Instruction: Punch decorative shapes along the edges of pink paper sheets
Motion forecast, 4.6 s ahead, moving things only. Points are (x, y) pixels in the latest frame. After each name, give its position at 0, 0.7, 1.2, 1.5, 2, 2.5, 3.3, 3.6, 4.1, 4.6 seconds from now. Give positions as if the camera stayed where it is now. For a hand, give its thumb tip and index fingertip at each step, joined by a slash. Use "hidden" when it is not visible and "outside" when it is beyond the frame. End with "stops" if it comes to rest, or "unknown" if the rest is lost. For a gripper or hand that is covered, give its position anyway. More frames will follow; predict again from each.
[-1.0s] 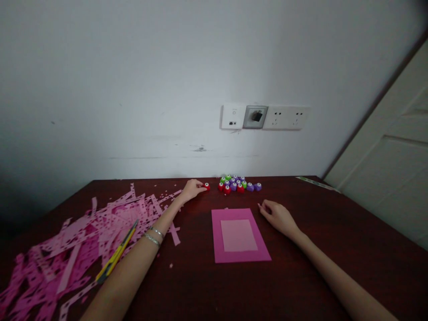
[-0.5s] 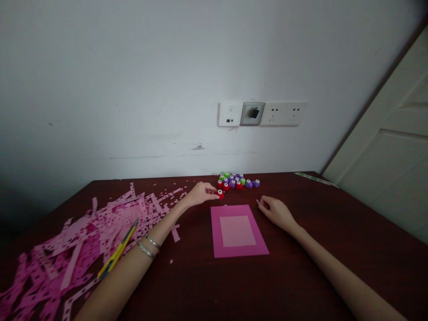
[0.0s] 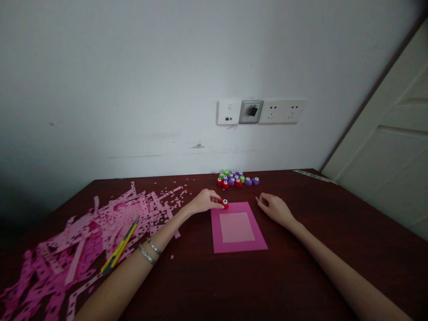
left hand: (225, 207)/(224, 204) (224, 209)/(223, 204) (222, 217)/(220, 216) (223, 217)/(220, 216) (220, 216)/(220, 218) (221, 217)/(220, 218) (221, 212)/(222, 215) (219, 211)/(221, 213) (219, 208)/(220, 210) (218, 208)/(220, 210)
right hand: (259, 200)/(265, 206) (258, 198)/(262, 204) (244, 213)/(242, 211) (243, 213)/(243, 213) (244, 214)/(244, 215) (244, 216)/(243, 216) (241, 212)/(243, 216) (241, 210)/(242, 214) (242, 208)/(242, 212) (242, 206)/(241, 209)

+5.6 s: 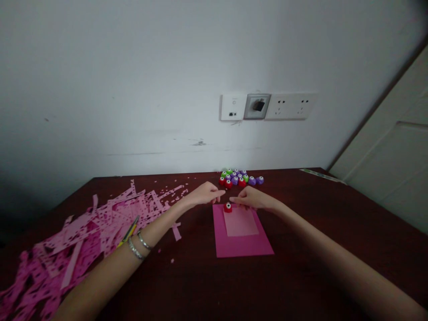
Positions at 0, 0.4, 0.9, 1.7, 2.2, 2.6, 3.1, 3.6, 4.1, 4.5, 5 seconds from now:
left hand: (226, 192)/(219, 203) (234, 198)/(223, 207) (232, 207)/(224, 212) (234, 208)/(223, 211) (232, 206)/(219, 209) (225, 208)/(218, 210) (229, 212)/(231, 208) (229, 212)/(229, 209) (229, 211)/(229, 208) (229, 211)/(229, 208) (223, 206)/(222, 203)
right hand: (230, 198)/(243, 208) (227, 205)/(238, 210) (225, 209)/(237, 214) (227, 207)/(237, 212) (227, 206)/(237, 211) (230, 204)/(238, 208) (234, 212)/(230, 208) (237, 213)/(236, 208) (237, 217)/(239, 212) (238, 218)/(239, 212) (236, 211)/(234, 207)

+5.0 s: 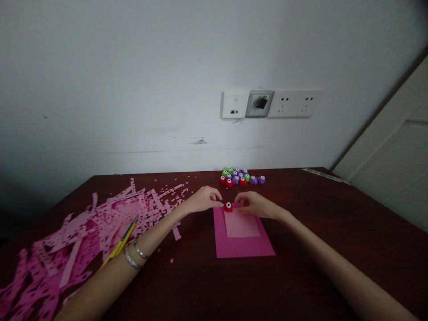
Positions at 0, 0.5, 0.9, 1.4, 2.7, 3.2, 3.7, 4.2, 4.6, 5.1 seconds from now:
left hand: (224, 206)/(222, 203) (226, 196)/(222, 202) (227, 220)/(219, 217) (227, 220)/(219, 217) (236, 205)/(223, 213) (232, 205)/(223, 211) (236, 245)/(237, 229) stops
right hand: (237, 211)/(235, 207) (229, 202)/(239, 210) (234, 216)/(227, 206) (232, 215)/(227, 207) (230, 210)/(237, 211) (229, 206)/(239, 210) (232, 211)/(228, 202) stops

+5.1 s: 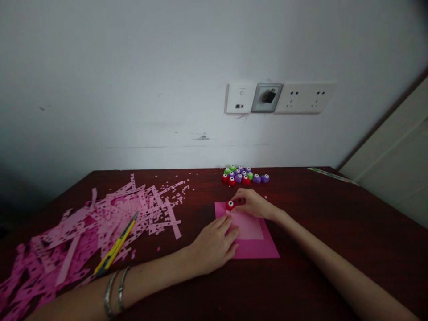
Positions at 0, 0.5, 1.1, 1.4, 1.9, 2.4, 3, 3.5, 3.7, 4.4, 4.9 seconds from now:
red craft punch: (230, 206) (230, 205) (231, 204) (232, 201) (257, 192) (286, 201) stops
left hand: (237, 246)/(239, 229) (237, 245)/(239, 229) (237, 245)/(239, 229) (238, 246)/(239, 230) (237, 246)/(239, 231) (238, 247)/(238, 229) (237, 245)/(238, 226) (224, 201)/(227, 195) (218, 179)/(217, 177) (225, 174)/(228, 173) (226, 166)/(222, 167)
right hand: (234, 208)/(231, 203) (235, 207)/(230, 203) (236, 205)/(231, 202) (234, 204)/(232, 200) (258, 197)/(258, 196) (288, 205)/(284, 201) (271, 203)/(271, 205) (259, 205)/(262, 213) stops

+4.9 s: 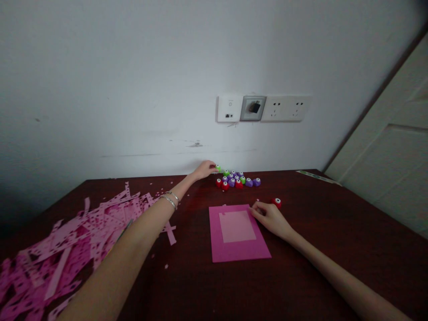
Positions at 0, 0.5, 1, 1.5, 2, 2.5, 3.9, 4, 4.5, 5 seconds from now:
green craft punch: (219, 169) (222, 188) (227, 206) stops
left hand: (220, 171)/(216, 172) (224, 192)/(221, 189) (230, 210)/(225, 206) (230, 214)/(226, 207) (221, 211)/(217, 211) (223, 219)/(222, 216) (222, 215)/(219, 215) (222, 215)/(219, 215) (221, 212)/(219, 213) (219, 208)/(219, 211)
right hand: (252, 210)/(255, 217) (251, 210)/(255, 217) (251, 211)/(255, 218) (251, 211)/(256, 218) (248, 213)/(247, 211) (244, 215)/(245, 214) (242, 211)/(241, 213) (242, 211)/(241, 214) (241, 208)/(239, 212) (241, 206)/(239, 209)

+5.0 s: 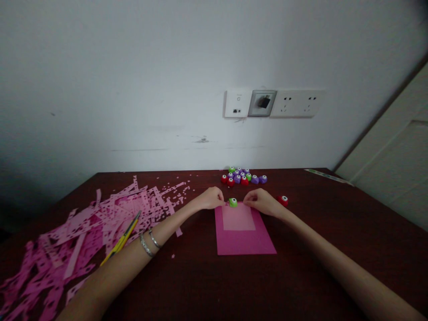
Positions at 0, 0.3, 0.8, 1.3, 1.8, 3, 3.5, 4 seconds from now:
green craft punch: (233, 202) (233, 202) (233, 202) (233, 203) (233, 204) (233, 202) (250, 194) (291, 213)
left hand: (224, 203)/(224, 206) (225, 203)/(224, 205) (226, 195)/(222, 199) (238, 193)/(227, 200) (238, 201)/(228, 205) (244, 247)/(240, 227) (243, 246)/(241, 230) (238, 243)/(242, 234)
right hand: (246, 202)/(244, 205) (246, 201)/(245, 203) (245, 195)/(249, 199) (231, 198)/(244, 206) (229, 201)/(244, 207) (237, 206)/(232, 199) (251, 198)/(250, 193) (293, 216)/(289, 211)

